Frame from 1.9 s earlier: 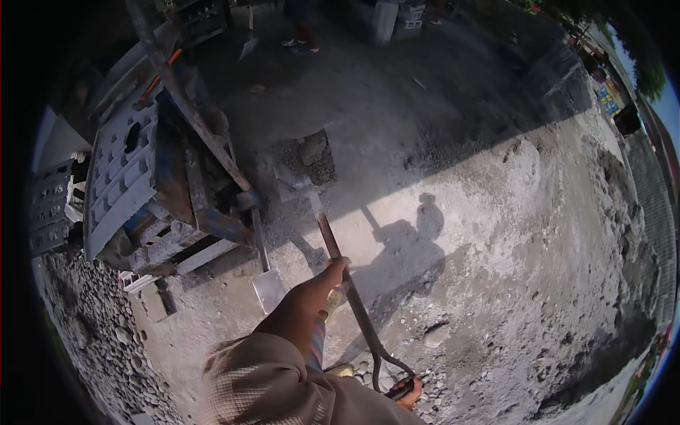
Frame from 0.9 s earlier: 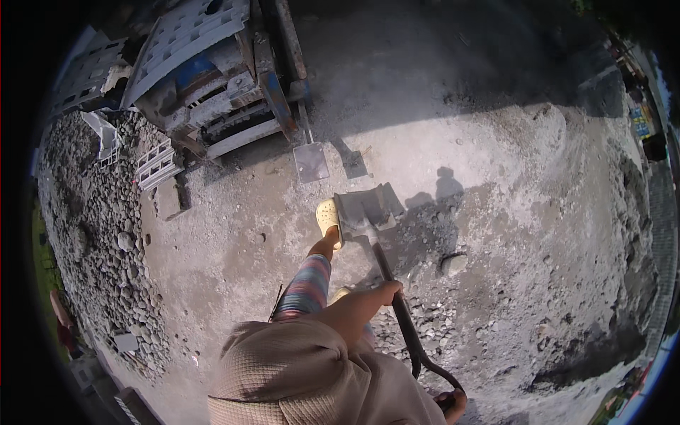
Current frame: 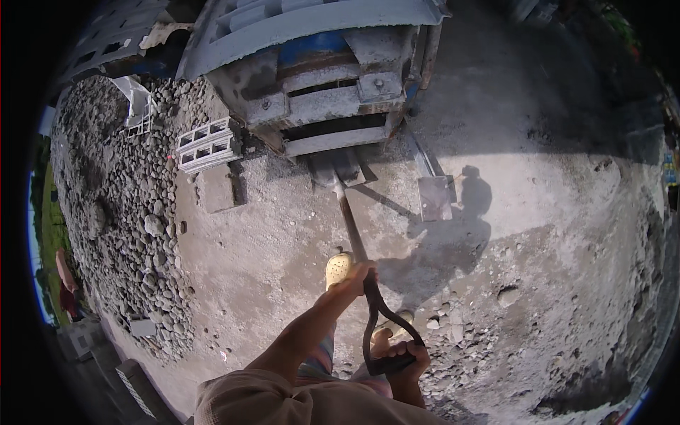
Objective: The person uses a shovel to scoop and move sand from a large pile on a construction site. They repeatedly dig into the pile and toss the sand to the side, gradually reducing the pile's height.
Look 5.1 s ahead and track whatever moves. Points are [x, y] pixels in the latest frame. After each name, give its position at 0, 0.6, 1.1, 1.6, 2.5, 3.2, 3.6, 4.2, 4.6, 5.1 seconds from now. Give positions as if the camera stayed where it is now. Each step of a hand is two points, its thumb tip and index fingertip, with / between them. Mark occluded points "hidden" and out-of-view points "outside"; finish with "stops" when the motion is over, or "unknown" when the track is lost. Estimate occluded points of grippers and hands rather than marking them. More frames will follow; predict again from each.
D-handle metal shovel: [357, 244] [354, 231] [337, 226] [338, 227] [356, 245] [338, 218] [354, 259] [402, 368] [449, 363] [543, 123]
left hand: [375, 265]/[373, 268] [369, 247]/[364, 252] [348, 245]/[346, 248] [352, 249]/[350, 252] [377, 275]/[374, 278] [342, 236]/[344, 242] [354, 241]/[353, 248] [399, 376]/[396, 376] [440, 376]/[437, 376] [532, 100]/[527, 104]
right hand: [414, 349]/[409, 350] [394, 307]/[390, 308] [364, 301]/[361, 304] [373, 307]/[368, 311] [410, 328]/[404, 332] [372, 300]/[370, 300] [395, 370]/[390, 369] [436, 423]/[432, 421] [461, 423]/[457, 421] [559, 265]/[552, 265]

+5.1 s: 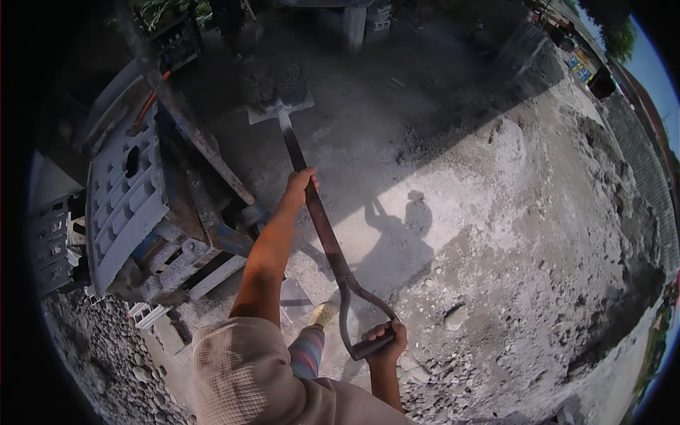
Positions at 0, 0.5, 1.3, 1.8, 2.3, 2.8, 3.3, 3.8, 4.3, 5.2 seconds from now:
D-handle metal shovel: [312, 200] [368, 335] outside [262, 362] [230, 324] [240, 310] [241, 310] [251, 326] [244, 323] [258, 330]
left hand: [314, 171]/[312, 177] [380, 327]/[378, 328] [330, 424]/[327, 424] [285, 361]/[284, 363] [233, 351]/[241, 353] [239, 394]/[243, 395] [259, 407]/[255, 403] stops
right hand: [397, 323]/[388, 327] outside outside outside [268, 380]/[268, 381] [273, 356]/[273, 356] [274, 360]/[275, 361] [288, 390]/[290, 390] [284, 382]/[286, 382] [299, 387]/[300, 384]

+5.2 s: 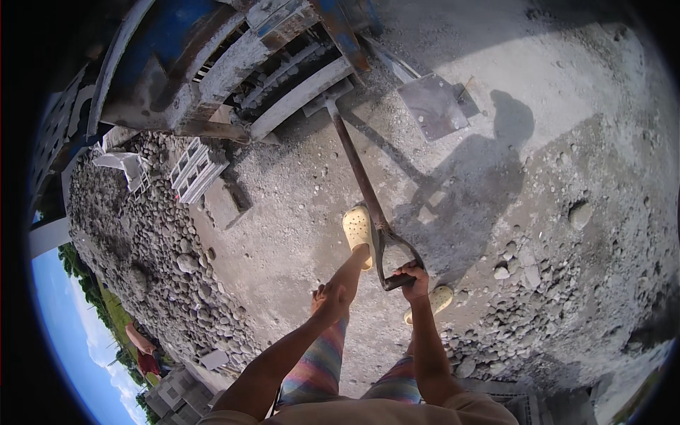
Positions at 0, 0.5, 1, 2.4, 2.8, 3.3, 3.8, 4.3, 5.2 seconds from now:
D-handle metal shovel: [359, 172] [396, 238] [405, 277] [345, 173] [386, 236] [476, 335] [559, 242] outside [638, 66]
left hand: [343, 297]/[341, 290] [362, 269]/[353, 277] [427, 279]/[422, 283] [339, 208]/[347, 219] [394, 224]/[394, 232] [482, 345]/[478, 345] [564, 252]/[560, 252] outside [594, 42]/[593, 42]
right hand: [410, 270]/[411, 266] [455, 369]/[455, 362] [483, 419]/[480, 413] [417, 256]/[418, 257] [468, 374]/[466, 373] outside [569, 392]/[567, 389] unknown

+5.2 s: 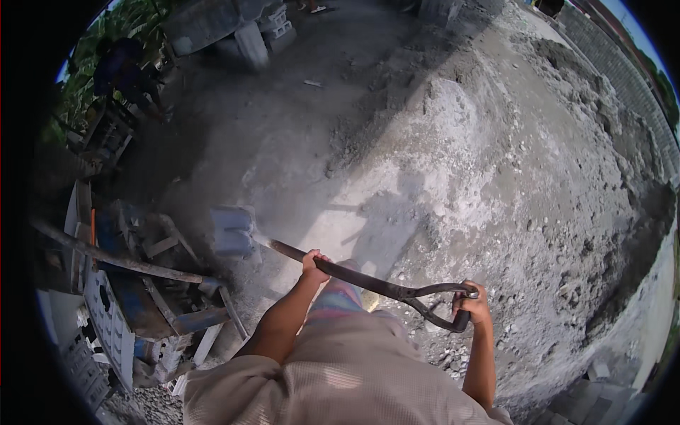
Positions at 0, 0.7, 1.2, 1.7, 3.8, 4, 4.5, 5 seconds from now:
D-handle metal shovel: [340, 273] [383, 154] [387, 90] [377, 11] [372, 4] outside [374, 6] [362, 15]
small flat metal strip: [312, 83] [312, 83] [312, 83] [312, 83] [328, 69] [330, 49] [290, 21] [275, 7]
left hand: [319, 253]/[316, 258] [378, 154]/[376, 159] [393, 104]/[395, 107] [311, 62]/[313, 65] [334, 72]/[331, 76] [325, 54]/[322, 57] [289, 23]/[288, 24] [270, 6]/[270, 8]
right hand: [461, 306]/[461, 300] [493, 184]/[495, 179] [448, 86]/[448, 87] [394, 11]/[395, 14] outside outside outside outside

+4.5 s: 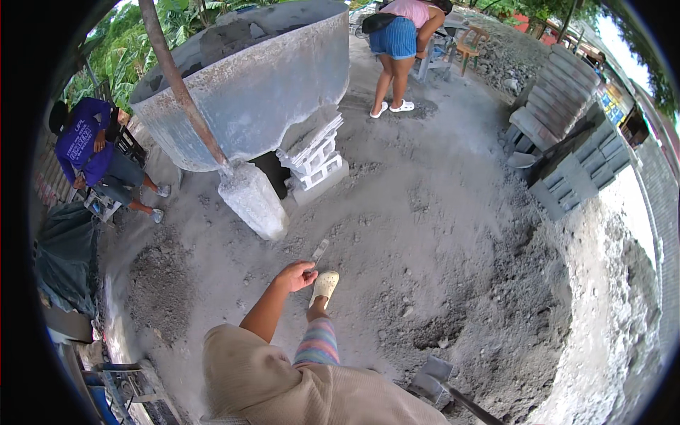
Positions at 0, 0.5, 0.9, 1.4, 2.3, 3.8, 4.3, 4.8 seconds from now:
D-handle metal shovel: [480, 414] [454, 386] [447, 391] [440, 367] outside hidden hidden outside
small flat metal strip: [318, 254] [312, 141] [307, 135] [307, 135] [307, 135] hidden hidden hidden
left hand: [313, 267]/[312, 266] [299, 141]/[300, 143] [280, 143]/[289, 148] [335, 246]/[335, 250] [273, 376]/[273, 382] outside outside outside
right hand: outside [521, 422]/outside outside [442, 420]/outside outside unknown

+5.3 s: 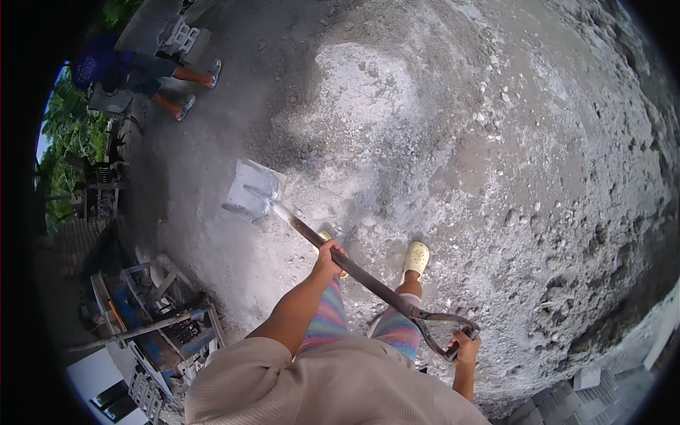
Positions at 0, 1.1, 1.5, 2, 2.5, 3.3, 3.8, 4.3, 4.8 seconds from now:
D-handle metal shovel: [351, 269] [396, 267] [342, 208] [444, 313] [361, 251] [402, 290] [362, 250] [376, 248] [430, 349]
left hand: [336, 241]/[334, 248] [397, 250]/[395, 252] [340, 181]/[338, 183] [459, 313]/[455, 316] [362, 234]/[360, 237] [411, 283]/[408, 286] [365, 236]/[364, 238] [378, 234]/[375, 235] [441, 351]/[439, 352]
right hand: [456, 335]/[459, 335] [444, 362]/[446, 363] [413, 318]/[417, 317] [500, 421]/[505, 418] [426, 328]/[426, 330] [458, 381]/[459, 383] [429, 347]/[430, 346] [441, 350]/[443, 351] outside

